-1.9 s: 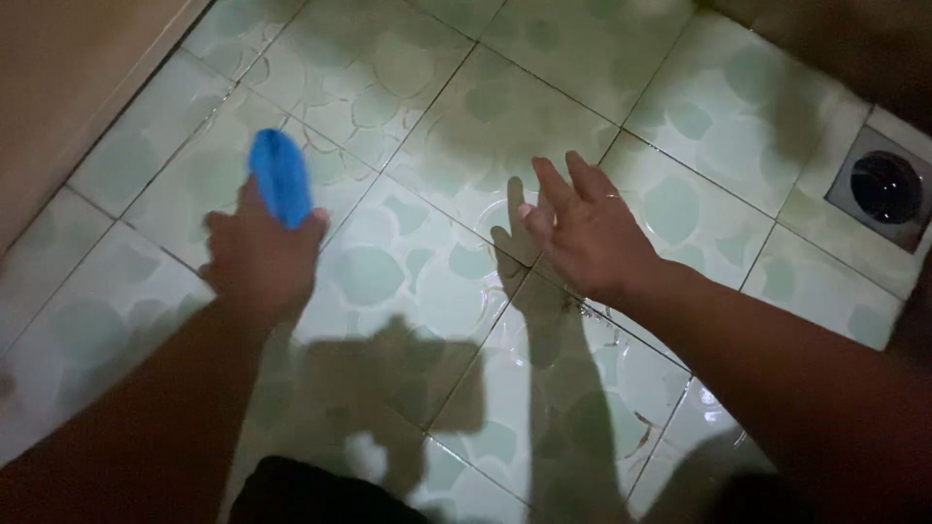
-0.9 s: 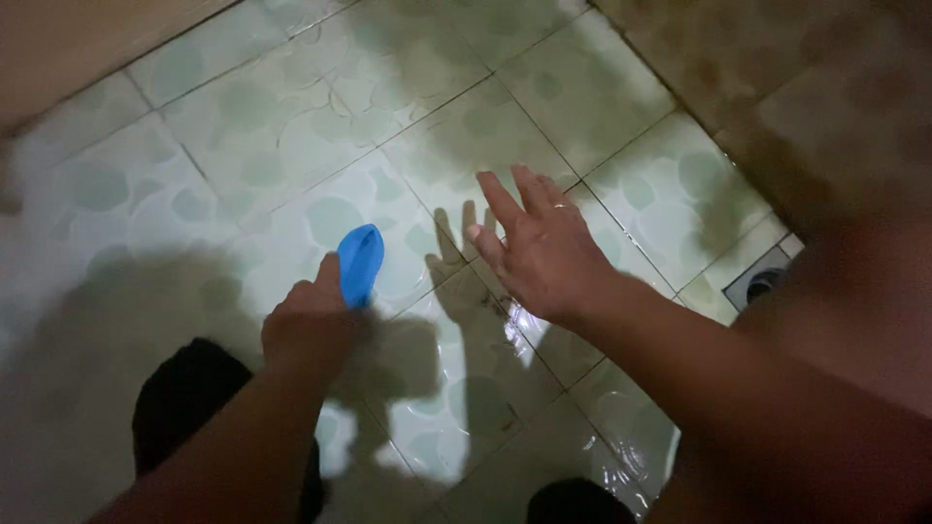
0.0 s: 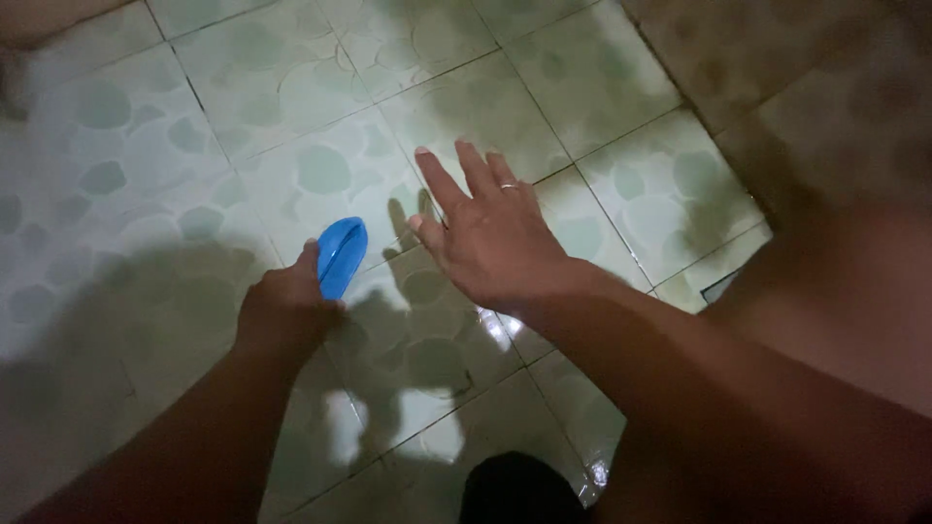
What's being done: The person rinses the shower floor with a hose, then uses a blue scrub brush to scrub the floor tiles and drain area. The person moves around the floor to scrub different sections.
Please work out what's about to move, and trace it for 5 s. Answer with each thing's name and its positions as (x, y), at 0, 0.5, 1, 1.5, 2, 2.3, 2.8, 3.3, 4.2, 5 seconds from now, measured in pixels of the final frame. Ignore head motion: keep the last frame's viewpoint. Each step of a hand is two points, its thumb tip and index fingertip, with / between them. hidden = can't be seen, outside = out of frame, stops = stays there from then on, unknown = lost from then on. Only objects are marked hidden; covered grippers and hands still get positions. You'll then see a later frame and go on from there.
blue scrub brush: (339, 263) (344, 246) (202, 230) (308, 237) (229, 179) (166, 222) (306, 231) (255, 182) (250, 208) (187, 209)
left hand: (344, 310)/(309, 242) (352, 290)/(311, 225) (233, 268)/(170, 226) (322, 276)/(275, 227) (256, 216)/(200, 176) (203, 247)/(140, 234) (324, 267)/(272, 231) (277, 222)/(229, 178) (273, 247)/(230, 215) (219, 241)/(169, 220)
right hand: (416, 219)/(428, 151) (410, 226)/(425, 158) (389, 236)/(407, 170) (388, 251)/(398, 185) (389, 257)/(404, 192) (386, 258)/(401, 196) stops

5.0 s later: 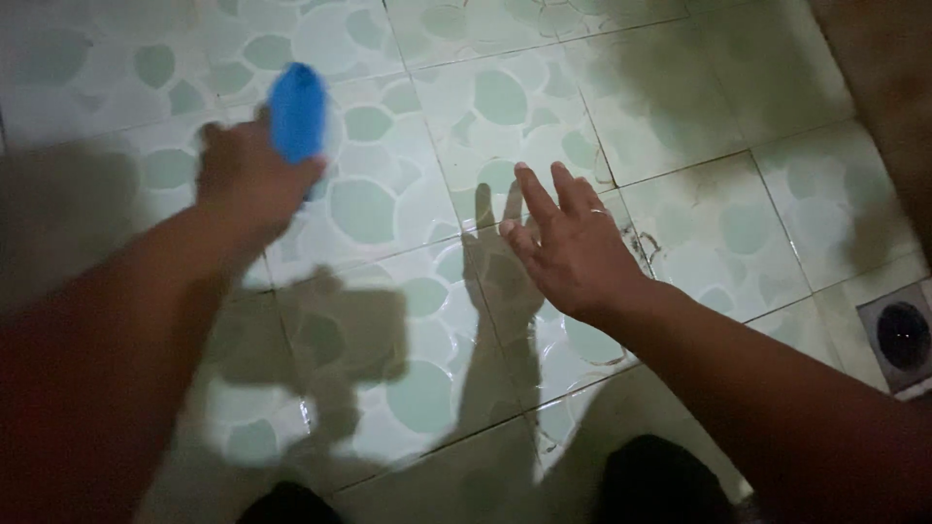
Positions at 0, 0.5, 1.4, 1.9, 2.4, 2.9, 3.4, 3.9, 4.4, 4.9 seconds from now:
blue scrub brush: (297, 121) (315, 166) (220, 155) (139, 173) (155, 128) (356, 126) (389, 110) (151, 70) (282, 127) (446, 185)
left hand: (323, 165)/(270, 127) (347, 205)/(285, 176) (261, 195)/(186, 168) (177, 200)/(119, 206) (203, 162)/(139, 162) (376, 175)/(324, 118) (397, 163)/(362, 96) (201, 123)/(126, 99) (305, 166)/(227, 115) (450, 228)/(414, 166)
right hand: (506, 229)/(528, 170) (503, 225)/(527, 163) (498, 219)/(523, 160) (499, 218)/(521, 159) (498, 220)/(520, 162) (496, 222)/(520, 166) (500, 220)/(523, 164) (506, 218)/(529, 164) (513, 219)/(538, 166) (522, 214)/(549, 164)

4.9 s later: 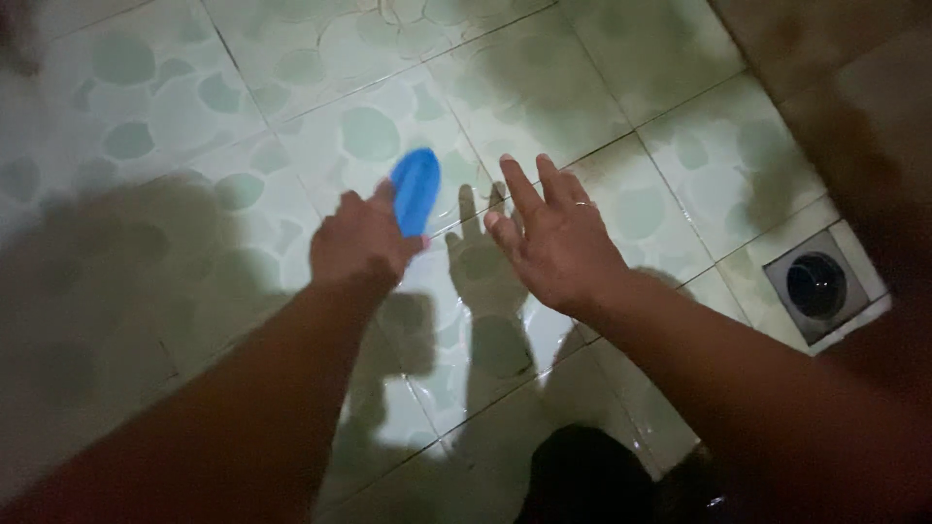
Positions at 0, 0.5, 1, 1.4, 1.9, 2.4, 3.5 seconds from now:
blue scrub brush: (414, 198) (433, 210) (419, 201) (433, 180) (491, 158) (510, 203) (633, 303)
left hand: (425, 242)/(380, 184) (430, 260)/(402, 192) (422, 247)/(387, 181) (429, 232)/(404, 154) (474, 210)/(463, 136) (490, 236)/(515, 169) (539, 227)/(558, 201)
right hand: (489, 219)/(511, 160) (491, 218)/(514, 158) (495, 216)/(515, 157) (498, 208)/(522, 154) (517, 225)/(515, 141) (511, 227)/(527, 167) (591, 327)/(649, 332)

